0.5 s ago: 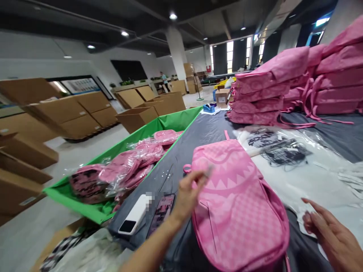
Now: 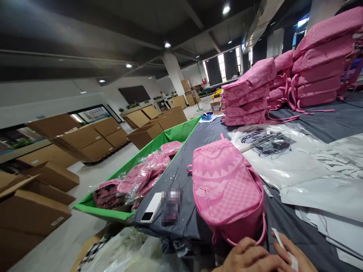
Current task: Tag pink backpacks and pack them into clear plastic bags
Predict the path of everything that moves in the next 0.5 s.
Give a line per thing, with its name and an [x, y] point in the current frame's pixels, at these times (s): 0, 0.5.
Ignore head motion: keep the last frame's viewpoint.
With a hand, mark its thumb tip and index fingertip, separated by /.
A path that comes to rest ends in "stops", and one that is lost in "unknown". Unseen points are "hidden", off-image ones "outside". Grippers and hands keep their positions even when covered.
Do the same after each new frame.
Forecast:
pink shark-pattern backpack: [227, 187] [226, 198]
left hand: outside/[279, 265] [200, 169]/[200, 179]
right hand: [277, 237]/[280, 258] outside/[237, 261]

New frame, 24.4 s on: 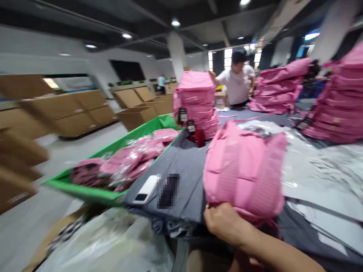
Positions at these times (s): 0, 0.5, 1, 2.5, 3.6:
pink shark-pattern backpack: [244, 175] [229, 184] [224, 175] [230, 175] [230, 175]
small translucent white sleeve: hidden hidden [334, 235] [275, 262] hidden
right hand: [210, 222]/[211, 225] [338, 228]/[331, 231] [330, 218]/[327, 225] [265, 230]/[266, 233] unknown

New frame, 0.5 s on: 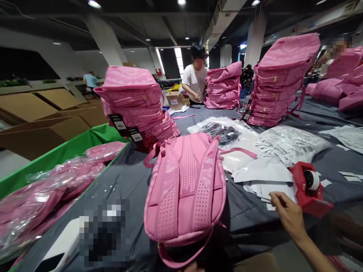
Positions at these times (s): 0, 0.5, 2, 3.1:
pink shark-pattern backpack: [186, 189] [178, 181] [175, 183] [175, 183]
small translucent white sleeve: hidden [271, 197] [233, 247] hidden
right hand: [270, 193]/[268, 196] [268, 185]/[267, 191] [222, 222]/[226, 222] unknown

